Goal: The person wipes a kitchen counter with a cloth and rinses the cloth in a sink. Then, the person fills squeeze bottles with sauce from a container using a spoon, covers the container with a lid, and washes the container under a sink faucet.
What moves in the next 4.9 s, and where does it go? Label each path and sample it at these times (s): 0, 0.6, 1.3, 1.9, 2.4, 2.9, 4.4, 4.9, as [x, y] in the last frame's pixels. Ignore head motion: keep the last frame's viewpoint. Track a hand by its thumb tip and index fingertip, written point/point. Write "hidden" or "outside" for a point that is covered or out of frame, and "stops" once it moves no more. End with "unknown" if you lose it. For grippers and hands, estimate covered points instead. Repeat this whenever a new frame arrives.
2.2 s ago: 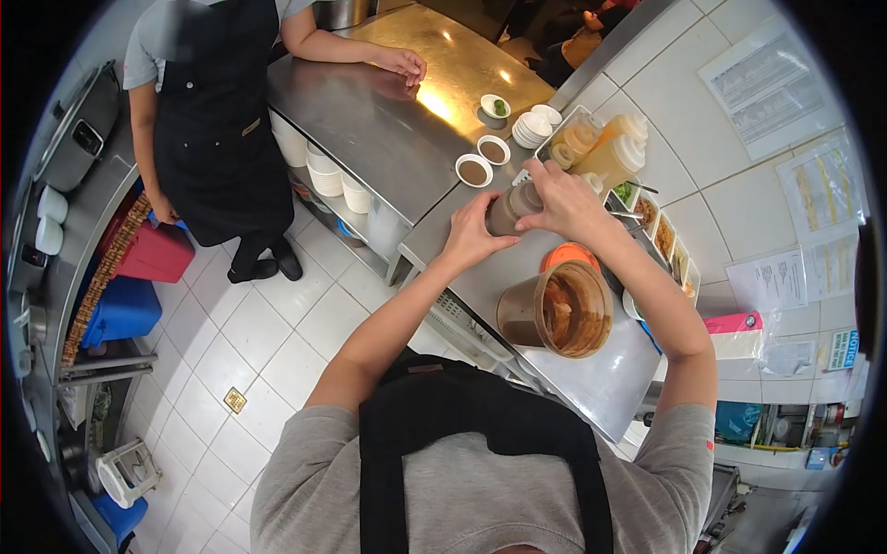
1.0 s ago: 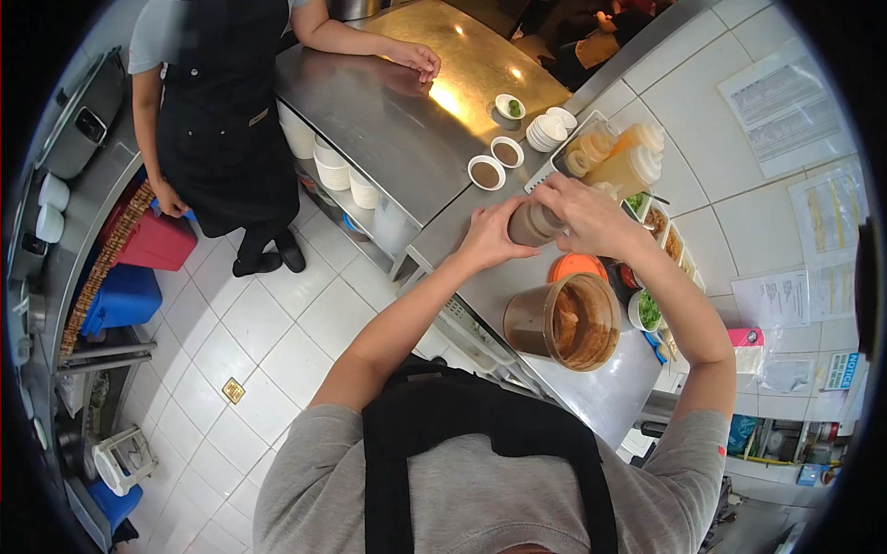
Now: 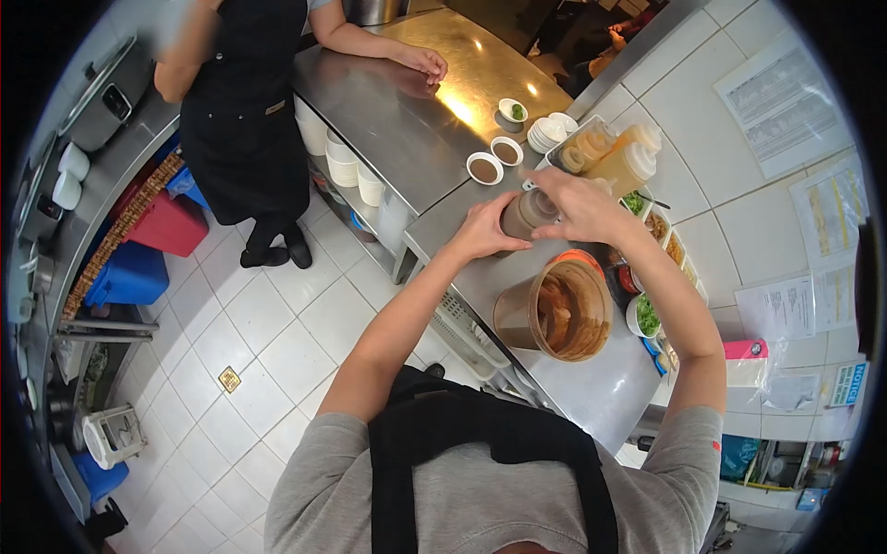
squeeze bottle of brown sauce: [528, 215] [526, 214] [559, 153] [612, 111] [606, 127] [606, 127] hidden hidden
translucent plastic sauce container: [554, 309] [554, 309] [554, 309] [554, 309] [554, 309] [554, 309] [197, 537] outside
round orange lid: [579, 258] [579, 258] [579, 258] [579, 258] [579, 258] [579, 258] [463, 286] [193, 319]
left hand: [527, 240]/[522, 190] [538, 245]/[525, 195] [471, 215]/[441, 141] [317, 206]/[304, 170] [341, 206]/[336, 171] [466, 279]/[474, 262] [205, 538]/[197, 510] outside
right hand: [545, 221]/[547, 186] [537, 224]/[546, 192] [585, 125]/[598, 118] [625, 85]/[643, 90] [610, 114]/[624, 112] [667, 281]/[658, 285] [504, 271]/[510, 274] [197, 302]/[198, 293]

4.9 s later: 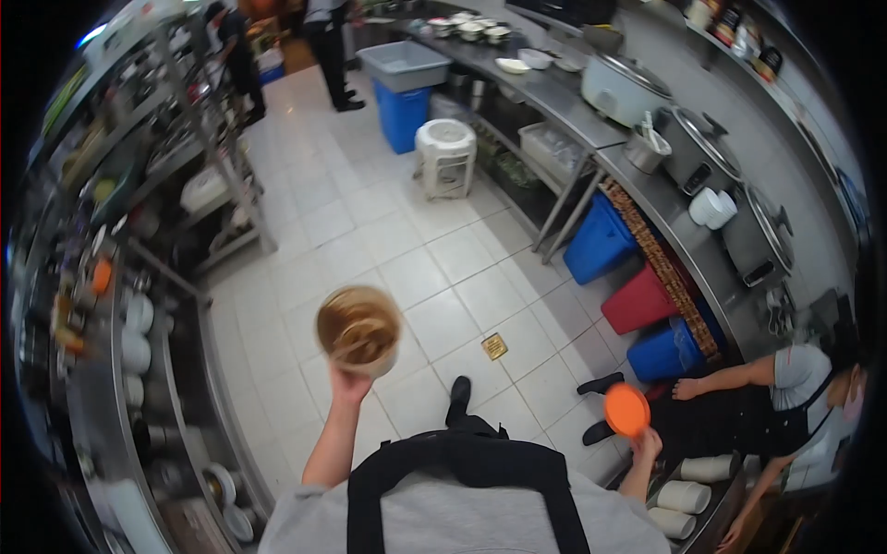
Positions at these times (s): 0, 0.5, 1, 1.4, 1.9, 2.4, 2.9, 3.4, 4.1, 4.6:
translucent plastic sauce container: [359, 332] [361, 246] [387, 198] [426, 187] [372, 179] [306, 122] [277, 111] [310, 53] [371, 15] [398, 10]
round orange lid: [626, 410] [485, 148] [653, 301] [718, 376] [635, 307] [480, 191] [408, 113] [377, 59] [403, 31] [411, 25]
left hand: [337, 339]/[356, 324] [361, 261]/[370, 256] [370, 216]/[382, 214] [402, 202]/[415, 203] [362, 196]/[371, 193] [290, 141]/[310, 137] [266, 129]/[277, 126] [301, 67]/[312, 65] [361, 21]/[371, 24] [391, 14]/[398, 16]
right hand: [642, 422]/[645, 420] [523, 158]/[525, 156] [683, 305]/[688, 292] [742, 390]/[747, 385] [665, 316]/[672, 310] [496, 181]/[501, 179] [421, 103]/[425, 103] [386, 49]/[389, 50] [410, 25]/[412, 26] [414, 20]/[418, 22]

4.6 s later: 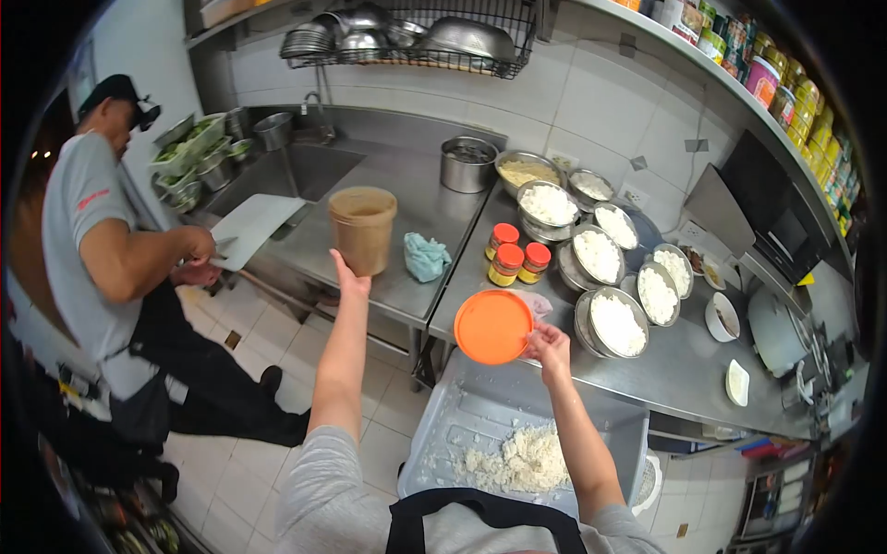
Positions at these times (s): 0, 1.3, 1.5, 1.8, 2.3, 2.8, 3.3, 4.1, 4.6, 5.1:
translucent plastic sauce container: [362, 230] [421, 197] stops
round orange lid: [493, 327] [462, 216] [469, 221] stops
left hand: [331, 245]/[350, 238] [330, 530]/[314, 523] outside outside outside outside outside outside [624, 541]/[618, 537] [626, 513]/[619, 507]
right hand: [530, 329]/[532, 320] [462, 218]/[480, 219] [430, 313]/[435, 291] outside/[441, 547] [607, 504]/[605, 496] [571, 526]/[572, 515] [575, 531]/[578, 523] [651, 526]/[652, 515] outside outside

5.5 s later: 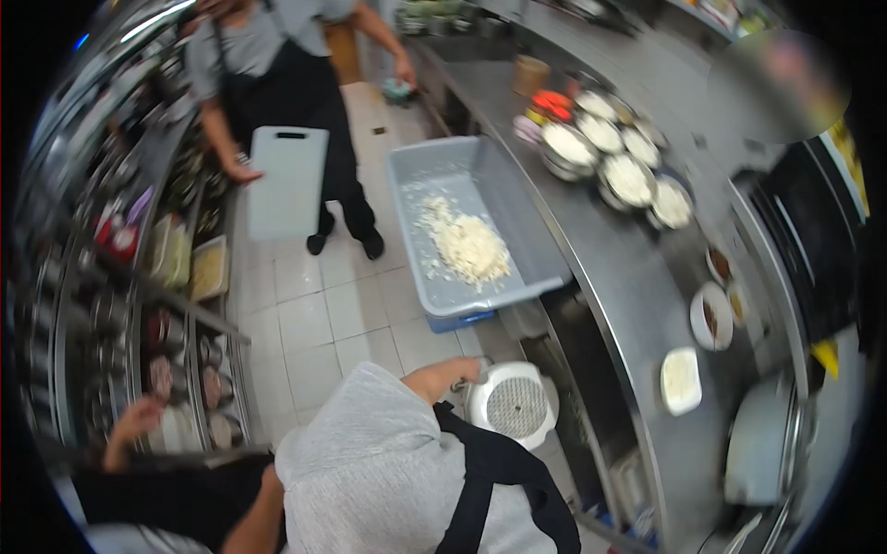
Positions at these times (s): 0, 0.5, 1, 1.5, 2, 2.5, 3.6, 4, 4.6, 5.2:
translucent plastic sauce container: [529, 76] [529, 76] [529, 76] [529, 76] [529, 76] [529, 76] [529, 76] [529, 76] [534, 80] [505, 46]
left hand: [475, 380]/[469, 377] [426, 394]/[416, 399] [523, 442]/[513, 428] outside outside outside [256, 340]/[253, 347] [303, 149]/[306, 151] [290, 144]/[284, 149] [434, 34]/[438, 35]
right hand: [542, 475]/[539, 477] [561, 399]/[560, 393] [547, 423]/[547, 421] [501, 420]/[501, 417] [482, 483]/[484, 477] [465, 487]/[465, 478] [366, 222]/[366, 226] [449, 123]/[448, 126] [545, 76]/[549, 81] [512, 44]/[516, 48]

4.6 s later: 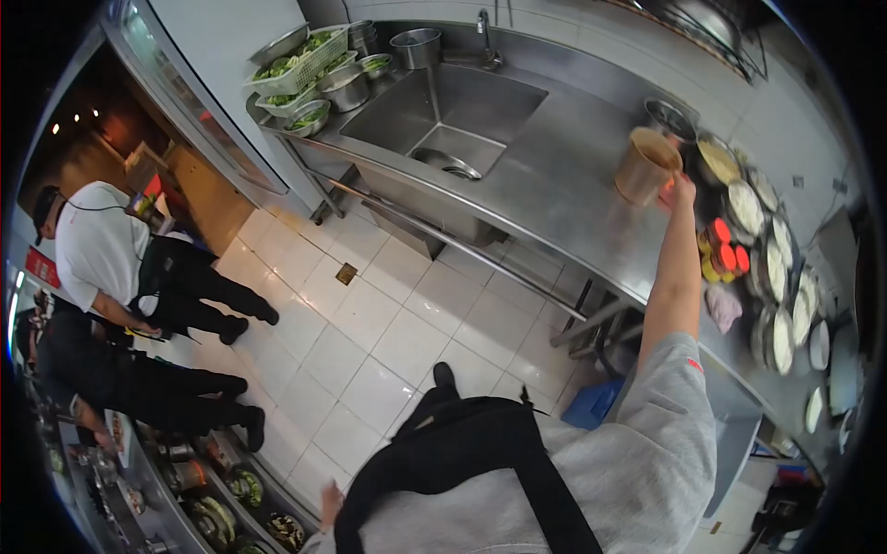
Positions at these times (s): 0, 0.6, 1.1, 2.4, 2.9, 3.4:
translucent plastic sauce container: [646, 166] [536, 93] [481, 118] [466, 104] [471, 119] [480, 135]
left hand: [340, 476]/[339, 484] [378, 123]/[383, 119] [429, 87]/[435, 88] [483, 65]/[489, 60] [481, 100]/[486, 101] [479, 140]/[478, 139]
right hand: [671, 163]/[671, 165] [564, 90]/[567, 94] [491, 118]/[494, 124] [483, 84]/[483, 83] [492, 93]/[492, 94] [489, 113]/[488, 114]

